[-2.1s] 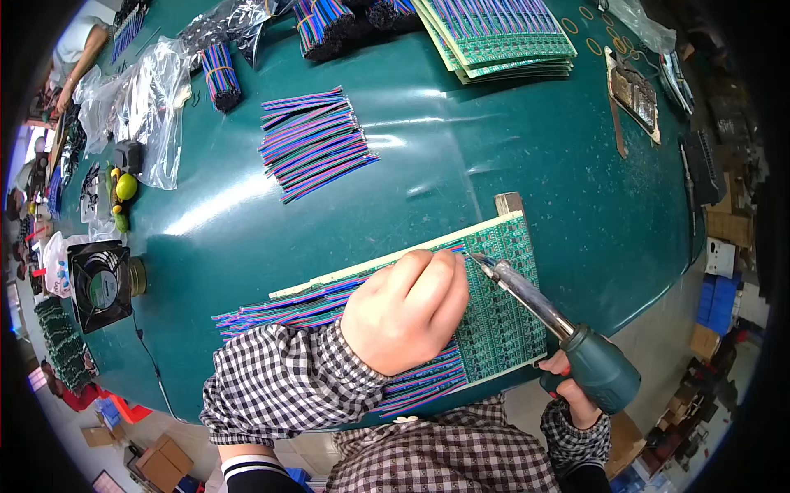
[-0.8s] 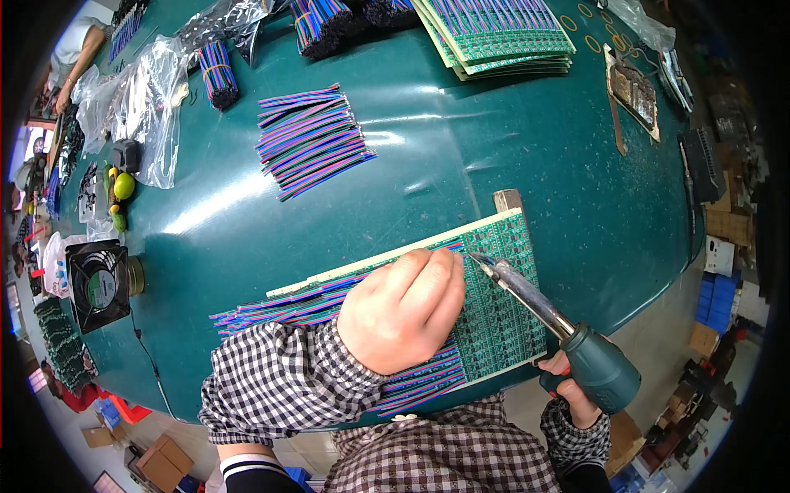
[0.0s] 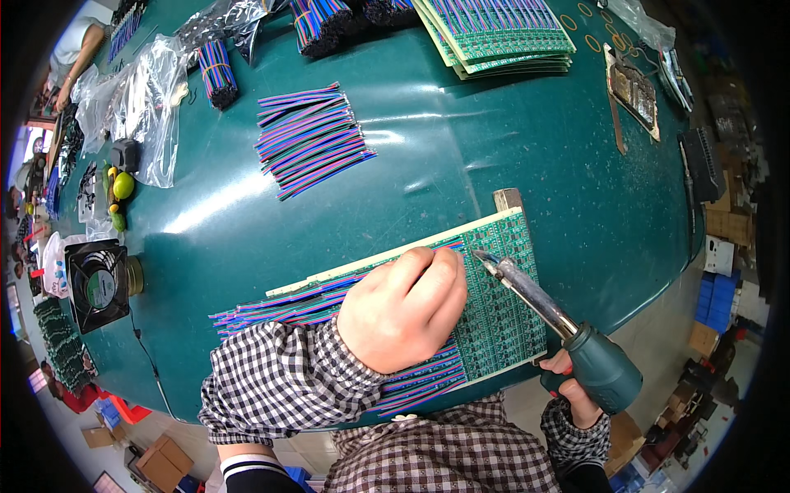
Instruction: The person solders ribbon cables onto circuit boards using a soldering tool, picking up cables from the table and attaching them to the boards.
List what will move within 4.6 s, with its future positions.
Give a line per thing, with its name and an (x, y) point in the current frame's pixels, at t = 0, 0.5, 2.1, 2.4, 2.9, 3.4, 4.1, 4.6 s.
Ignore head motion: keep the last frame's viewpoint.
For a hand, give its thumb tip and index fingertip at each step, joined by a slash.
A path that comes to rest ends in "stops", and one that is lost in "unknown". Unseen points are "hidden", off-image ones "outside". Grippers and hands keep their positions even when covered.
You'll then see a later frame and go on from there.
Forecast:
teal soldering gun: (584, 345) (584, 347) (585, 345) (598, 327) (617, 318) (620, 292) (614, 305) (619, 319)
multicolored ribbon cable: hidden hidden hidden hidden (339, 169) (360, 169) (358, 225) (447, 284)
left hand: (439, 295)/(456, 259) (438, 292)/(455, 259) (438, 297)/(460, 262) (432, 297)/(456, 262) (328, 194)/(329, 186) (345, 177)/(346, 166) (361, 237)/(370, 216) (416, 297)/(444, 271)
right hand: (548, 386)/(554, 360) (547, 391)/(557, 358) (549, 387)/(561, 350) (582, 375)/(573, 321) (608, 352)/(592, 309) (609, 328)/(593, 292) (609, 337)/(594, 305) (611, 353)/(594, 315)

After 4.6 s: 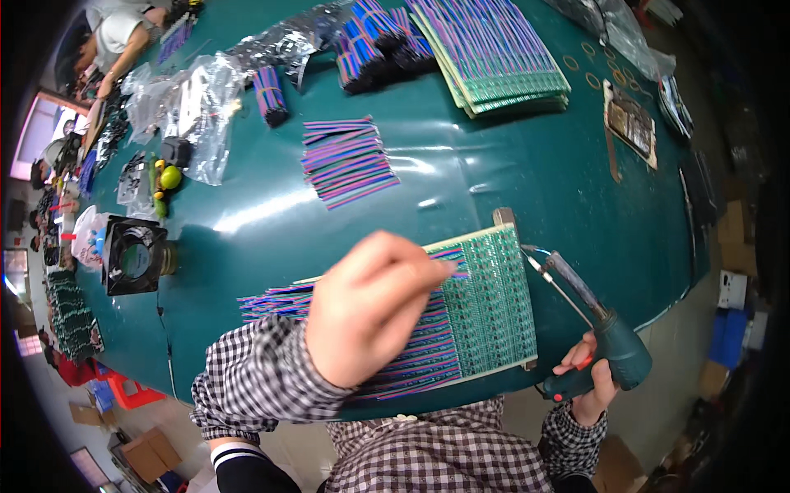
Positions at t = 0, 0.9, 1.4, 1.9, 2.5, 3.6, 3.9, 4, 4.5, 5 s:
teal soldering gun: (610, 332) (573, 356) (567, 355) (568, 359) (728, 293) (563, 364) (561, 360) (560, 360) (567, 361) (568, 363)
left hand: (419, 286)/(442, 263) (444, 305)/(456, 270) (441, 304)/(455, 271) (441, 305)/(455, 272) (431, 301)/(458, 271) (441, 306)/(460, 274) stops
right hand: (601, 362)/(587, 330) (545, 390)/(553, 360) (537, 387)/(542, 370) (537, 389)/(542, 367) (703, 282)/(706, 260) (532, 394)/(553, 353) (529, 390)/(551, 350) (529, 390)/(550, 351) (539, 391)/(543, 371) (539, 391)/(539, 378)

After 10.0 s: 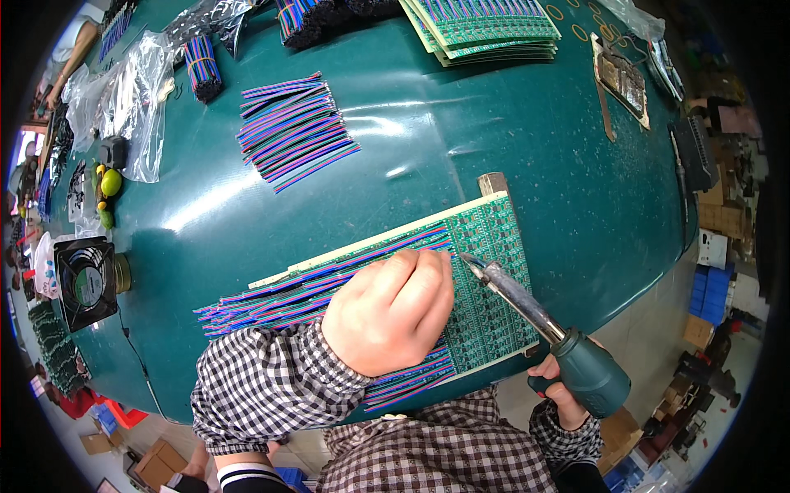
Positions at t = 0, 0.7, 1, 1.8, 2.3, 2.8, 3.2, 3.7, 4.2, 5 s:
teal soldering gun: (571, 349) (575, 349) (576, 346) (610, 304) (579, 297) (599, 311) (608, 313) (608, 326) (602, 328) (617, 259)
multicolored ribbon cable: hidden hidden hidden (329, 163) (317, 150) (323, 147) (445, 260) stops
left hand: (425, 294)/(444, 256) (427, 294)/(446, 258) (428, 293)/(447, 257) (330, 183)/(325, 172) (330, 185)/(322, 177) (319, 181)/(331, 165) (407, 285)/(438, 258) (433, 300)/(453, 262) stops
right hand: (541, 387)/(542, 364) (538, 390)/(543, 365) (540, 391)/(552, 347) (605, 333)/(586, 299) (575, 327)/(564, 304) (587, 340)/(574, 315) (601, 350)/(585, 313) (598, 363)/(582, 318) (593, 366)/(576, 322) (623, 272)/(600, 259)

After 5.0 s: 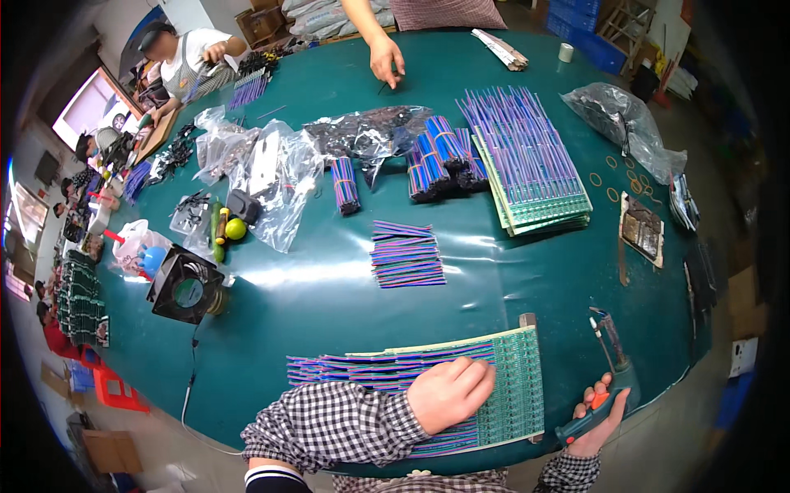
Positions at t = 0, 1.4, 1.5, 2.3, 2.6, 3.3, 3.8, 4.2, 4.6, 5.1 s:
teal soldering gun: (618, 376) (627, 361) (629, 358) (625, 378) (627, 382) (624, 386) (622, 381) (618, 327) (621, 325) (623, 322)
multicolored ribbon cable: (481, 361) (425, 298) (444, 307) (416, 314) stops
left hand: (471, 390)/(491, 365) (432, 312)/(444, 295) (441, 322)/(454, 306) (517, 453)/(545, 436) (512, 466)/(553, 439) (477, 429)/(528, 410) (356, 199)/(353, 180) (371, 202)/(354, 169) (316, 172)/(267, 155) unknown
right hand: (623, 386)/(604, 377) (630, 378)/(609, 369) (632, 379)/(611, 370) (630, 387)/(607, 376) (631, 392)/(610, 380) (629, 395)/(608, 380) (627, 391)/(606, 379) (636, 387)/(615, 374) (636, 372)/(614, 366) (637, 382)/(612, 371)

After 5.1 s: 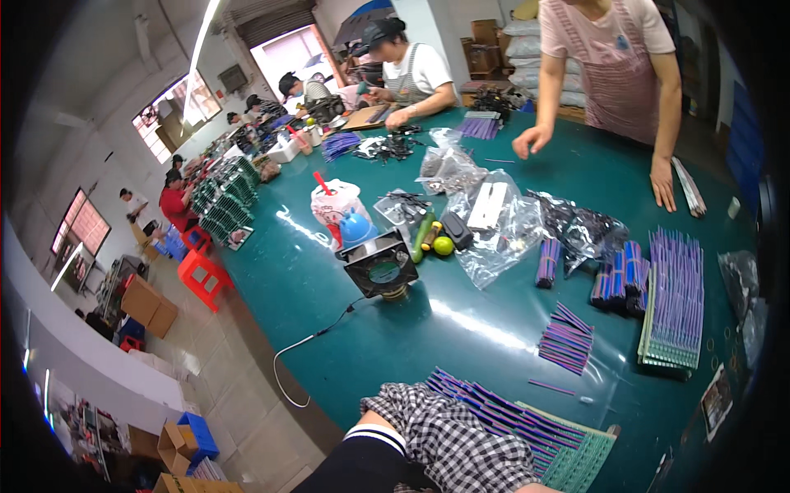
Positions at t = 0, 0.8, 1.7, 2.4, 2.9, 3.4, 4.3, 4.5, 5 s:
teal soldering gun: (660, 472) hidden outside outside outside hidden outside outside hidden
multicolored ribbon cable: (552, 388) (552, 388) (552, 388) (552, 388) (558, 385) (566, 443) (559, 265) (583, 377) (565, 446)

